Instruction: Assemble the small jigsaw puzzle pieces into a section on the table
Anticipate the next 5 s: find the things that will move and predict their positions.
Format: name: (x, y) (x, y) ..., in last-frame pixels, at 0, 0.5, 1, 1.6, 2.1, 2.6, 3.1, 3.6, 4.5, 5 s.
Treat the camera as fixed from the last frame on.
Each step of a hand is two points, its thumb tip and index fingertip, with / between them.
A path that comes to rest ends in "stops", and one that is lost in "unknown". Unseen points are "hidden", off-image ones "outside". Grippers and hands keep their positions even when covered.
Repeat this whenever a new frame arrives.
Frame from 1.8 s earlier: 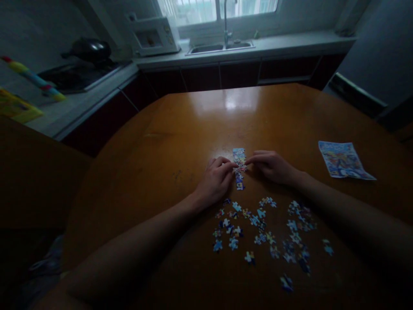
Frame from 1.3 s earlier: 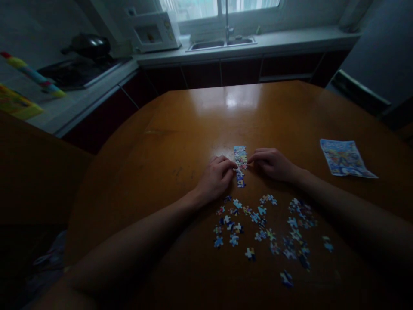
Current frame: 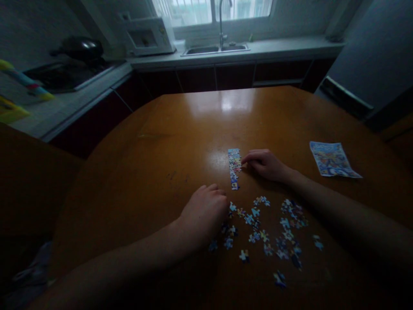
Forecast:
left hand: (224, 210)/(221, 216) (222, 209)/(221, 216) (223, 213)/(225, 217) (233, 170)/(234, 171) (233, 171)/(233, 168) (234, 172)/(233, 170) (234, 175)/(236, 172) (234, 174)/(235, 169) (233, 171)/(232, 170) (229, 174)/(235, 177)
right hand: (250, 162)/(242, 166) (249, 161)/(242, 166) (250, 162)/(242, 165) (250, 162)/(242, 165) (239, 174)/(238, 173) (240, 174)/(240, 176) (241, 174)/(243, 176) (244, 166)/(241, 163) (244, 170)/(243, 171) (244, 175)/(241, 176)

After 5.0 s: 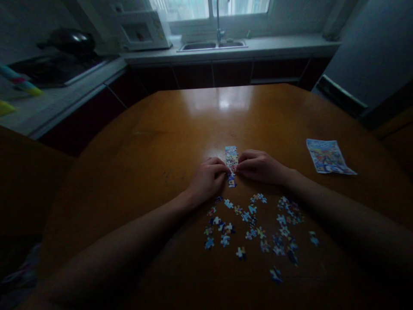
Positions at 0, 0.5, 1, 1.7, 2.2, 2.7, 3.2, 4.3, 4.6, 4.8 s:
right hand: (241, 172)/(238, 173) (238, 174)/(234, 174) (239, 173)/(234, 174) (246, 164)/(240, 168) (245, 164)/(241, 170) (246, 167)/(240, 173) stops

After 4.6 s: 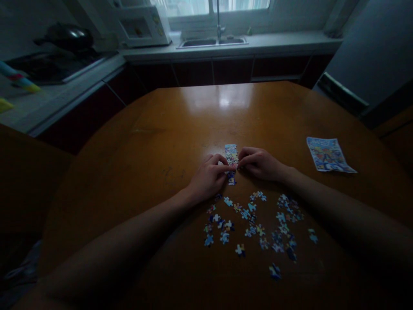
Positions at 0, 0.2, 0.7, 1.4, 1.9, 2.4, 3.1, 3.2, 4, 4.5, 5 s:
dark blue and white puzzle piece: (220, 225) (220, 225) (220, 225) (220, 225) (220, 225) (220, 225) hidden hidden hidden (236, 163) (234, 166)
left hand: (227, 172)/(237, 171) (227, 172)/(237, 170) (228, 172)/(237, 170) (226, 172)/(237, 172) (227, 171)/(235, 169) (224, 170)/(232, 170) (222, 169)/(230, 169) (222, 169)/(230, 169) (223, 169)/(230, 169) (231, 168)/(232, 163) (231, 169)/(231, 166)
right hand: (246, 166)/(238, 171) (246, 166)/(238, 171) (246, 166)/(238, 170) (246, 166)/(238, 170) (246, 165)/(238, 171) (245, 164)/(238, 167) (224, 228)/(219, 230) (223, 228)/(219, 229) (224, 225)/(222, 229) (237, 164)/(237, 160) (236, 171)/(234, 165)

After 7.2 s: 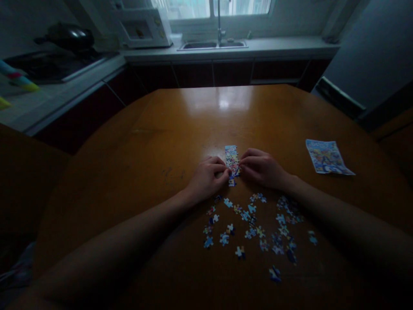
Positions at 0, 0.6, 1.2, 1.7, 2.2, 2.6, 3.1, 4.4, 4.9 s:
left hand: (230, 170)/(230, 176) (224, 173)/(235, 171) (226, 174)/(236, 173) (223, 171)/(233, 173) (221, 172)/(229, 173) (227, 175)/(236, 174) (223, 172)/(234, 170) stops

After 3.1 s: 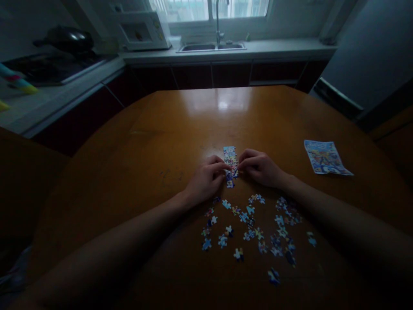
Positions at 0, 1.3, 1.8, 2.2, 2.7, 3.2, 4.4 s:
right hand: (245, 168)/(238, 173) (245, 167)/(238, 172) (243, 167)/(237, 172) (244, 167)/(237, 171) (244, 167)/(237, 171) (244, 167)/(237, 171) (285, 192)/(282, 195)

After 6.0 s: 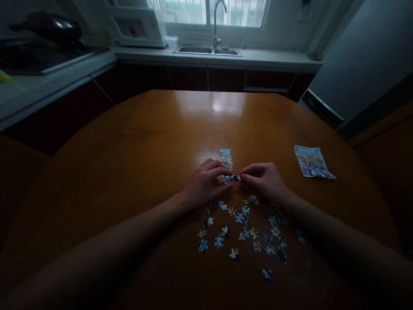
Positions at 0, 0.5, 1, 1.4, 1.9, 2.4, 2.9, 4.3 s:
left hand: (233, 184)/(234, 175) (230, 179)/(231, 173) (231, 181)/(232, 175) (231, 183)/(233, 178) (217, 177)/(226, 181) (218, 178)/(227, 183) (219, 178)/(227, 183) (229, 180)/(231, 180)
right hand: (240, 176)/(239, 176) (245, 170)/(242, 168) (239, 181)/(237, 181) (239, 184)/(238, 184) (239, 182)/(237, 185) (236, 184)/(234, 187) (237, 184)/(232, 187) (248, 182)/(249, 186)

